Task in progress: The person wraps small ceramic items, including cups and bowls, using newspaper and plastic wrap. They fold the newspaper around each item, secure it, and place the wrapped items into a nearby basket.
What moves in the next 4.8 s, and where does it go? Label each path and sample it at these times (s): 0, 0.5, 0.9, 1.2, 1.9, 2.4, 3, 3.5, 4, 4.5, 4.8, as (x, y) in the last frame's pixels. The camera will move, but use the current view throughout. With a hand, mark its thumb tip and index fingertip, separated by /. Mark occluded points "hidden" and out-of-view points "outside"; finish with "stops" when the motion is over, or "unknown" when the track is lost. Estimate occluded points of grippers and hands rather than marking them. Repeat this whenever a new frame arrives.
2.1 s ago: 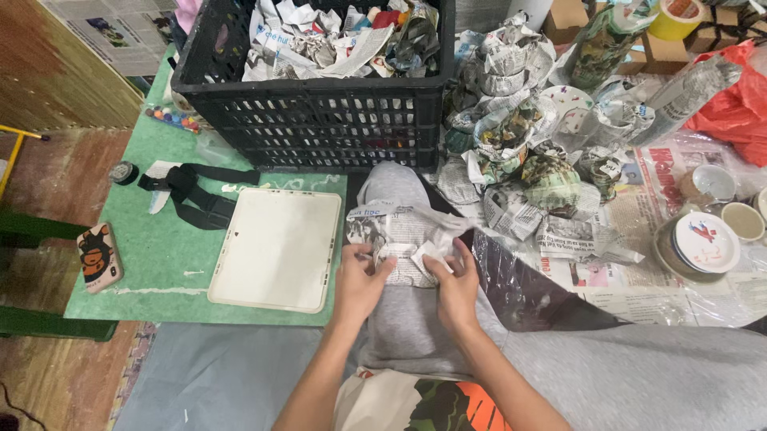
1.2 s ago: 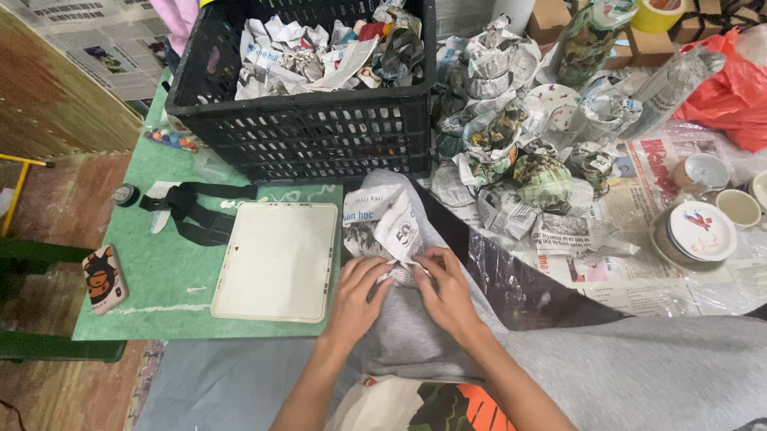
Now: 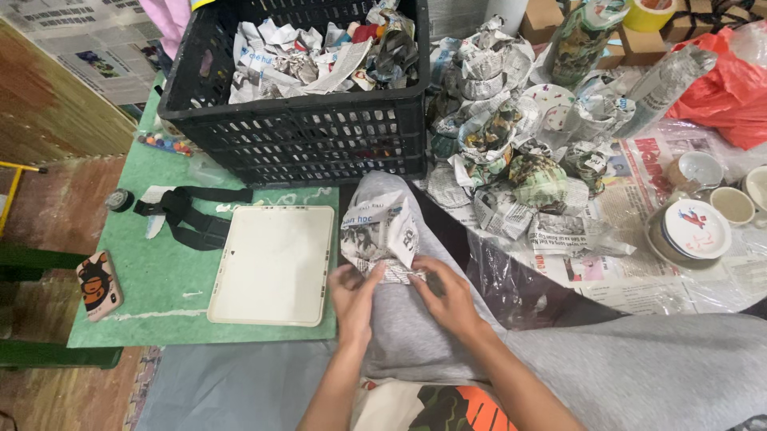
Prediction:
small black-and-white newspaper bundle: (382, 242) (395, 235) (402, 252) (399, 252) (393, 254) (392, 258) (397, 253) (411, 280) (556, 270) (624, 228) (631, 202)
left hand: (380, 268)/(355, 264) (385, 276)/(374, 254) (383, 287)/(379, 268) (388, 287)/(378, 266) (375, 274)/(359, 267) (376, 283)/(373, 269) (382, 261)/(368, 255) (393, 275)/(397, 269) (537, 250)/(544, 250) (637, 220)/(638, 218) (640, 195)/(640, 195)
right hand: (414, 281)/(417, 264) (417, 272)/(415, 263) (421, 273)/(418, 266) (413, 265)/(424, 257) (413, 282)/(416, 254) (414, 274)/(415, 254) (417, 268)/(421, 238) (432, 286)/(427, 270) (563, 294)/(572, 272) (634, 243)/(639, 222) (653, 213)/(643, 203)

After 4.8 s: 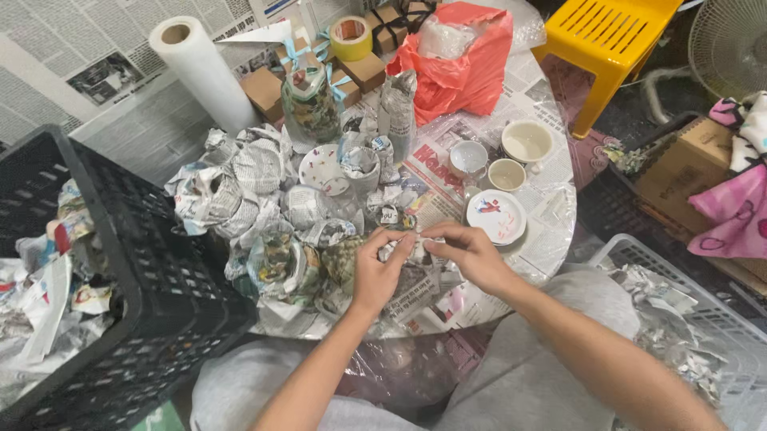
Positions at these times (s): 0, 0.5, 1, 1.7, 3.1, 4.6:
small black-and-white newspaper bundle: (410, 248) (387, 217) (391, 218) (396, 225) (395, 201) (385, 180)
left hand: (410, 241)/(412, 237) (402, 209)/(397, 200) (390, 199)/(396, 207) (404, 206)/(392, 197) (388, 216)/(389, 209) (681, 333)/(720, 301)
right hand: (431, 247)/(420, 239) (411, 199)/(404, 193) (408, 223)/(399, 191) (415, 228)/(411, 213) (396, 180)/(400, 175) (738, 363)/(743, 351)

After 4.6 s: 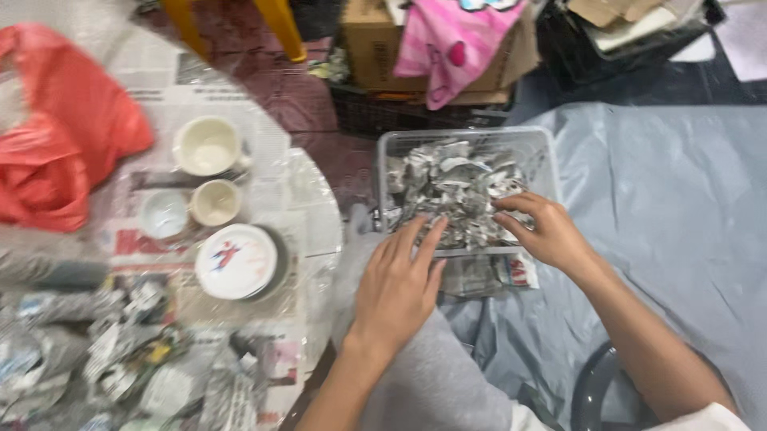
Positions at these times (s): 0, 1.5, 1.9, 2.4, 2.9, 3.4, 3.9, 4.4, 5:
newspaper sheet with green print: (479, 204) (460, 236) (270, 363) outside outside outside outside outside outside
left hand: (442, 265)/(441, 219) (463, 277)/(434, 213) (202, 406)/(202, 362) outside outside outside outside outside outside
right hand: (499, 219)/(496, 204) (477, 239)/(472, 218) (313, 311)/(293, 302) (222, 411)/(194, 420) outside outside/(162, 428) outside/(189, 416) outside outside/(169, 393)

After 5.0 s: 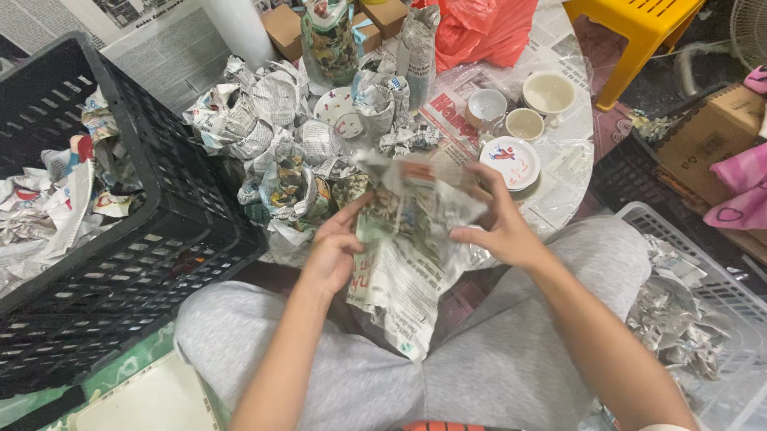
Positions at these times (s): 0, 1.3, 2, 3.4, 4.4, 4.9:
newspaper sheet with green print: (410, 251) (454, 240) (465, 248) (446, 265) (431, 245) (475, 247)
small beige ceramic cup: (524, 125) (524, 125) (524, 125) (457, 227) (480, 220) (472, 232)
left hand: (357, 250)/(371, 197) (403, 184)/(400, 152) (479, 256)/(505, 210) (465, 202)/(473, 177) (391, 237)/(401, 232) (456, 247)/(451, 248)
right hand: (457, 232)/(472, 168) (528, 208)/(548, 184) (549, 163)/(554, 131) (473, 251)/(475, 242) (486, 244)/(493, 227) (488, 264)/(485, 249)

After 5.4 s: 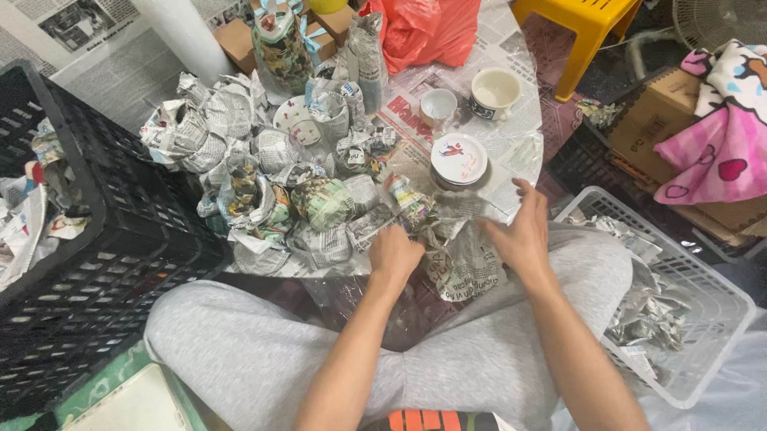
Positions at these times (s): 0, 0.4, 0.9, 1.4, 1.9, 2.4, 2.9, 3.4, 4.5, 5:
newspaper sheet with green print: (446, 239) (442, 238) (441, 243) (441, 243) (450, 240) (451, 243) (442, 221) (440, 224) (439, 234) (433, 245)
left hand: (425, 239)/(403, 245) (414, 239)/(411, 207) (421, 226)/(407, 209) (419, 226)/(427, 201) (426, 217)/(435, 197) (419, 267)/(439, 227) (443, 239)/(432, 226) (435, 226)/(429, 224) (428, 268)/(437, 258) (424, 269)/(423, 265)
right hand: (486, 219)/(518, 183) (453, 228)/(448, 214) (439, 243)/(433, 237) (436, 244)/(432, 237) (448, 279)/(465, 211) (473, 266)/(450, 227) (449, 222)/(455, 209) (447, 224)/(442, 204) (443, 239)/(435, 201) (443, 233)/(439, 228)

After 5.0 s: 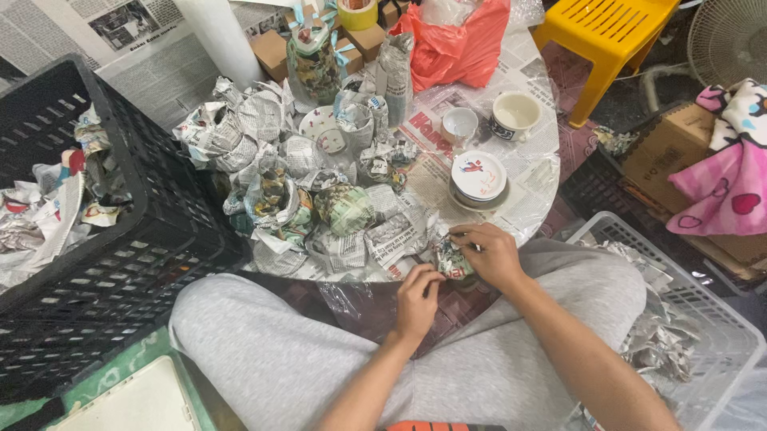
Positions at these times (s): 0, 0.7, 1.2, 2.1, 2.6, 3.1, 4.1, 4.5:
newspaper sheet with green print: (451, 255) (455, 252) (443, 262) (422, 307) (419, 315) (425, 307) (425, 304) (415, 302)
left hand: (440, 278)/(440, 275) (451, 276)/(447, 258) (449, 292)/(437, 256) (408, 278)/(417, 288) (403, 273)/(410, 294) (402, 279)/(413, 289) (394, 283)/(411, 281) (391, 281)/(400, 283)
right hand: (461, 244)/(457, 239) (474, 292)/(458, 250) (449, 296)/(445, 265) (428, 270)/(421, 285) (417, 275)/(414, 305) (432, 266)/(424, 288) (431, 273)/(424, 285) (425, 269)/(416, 273)

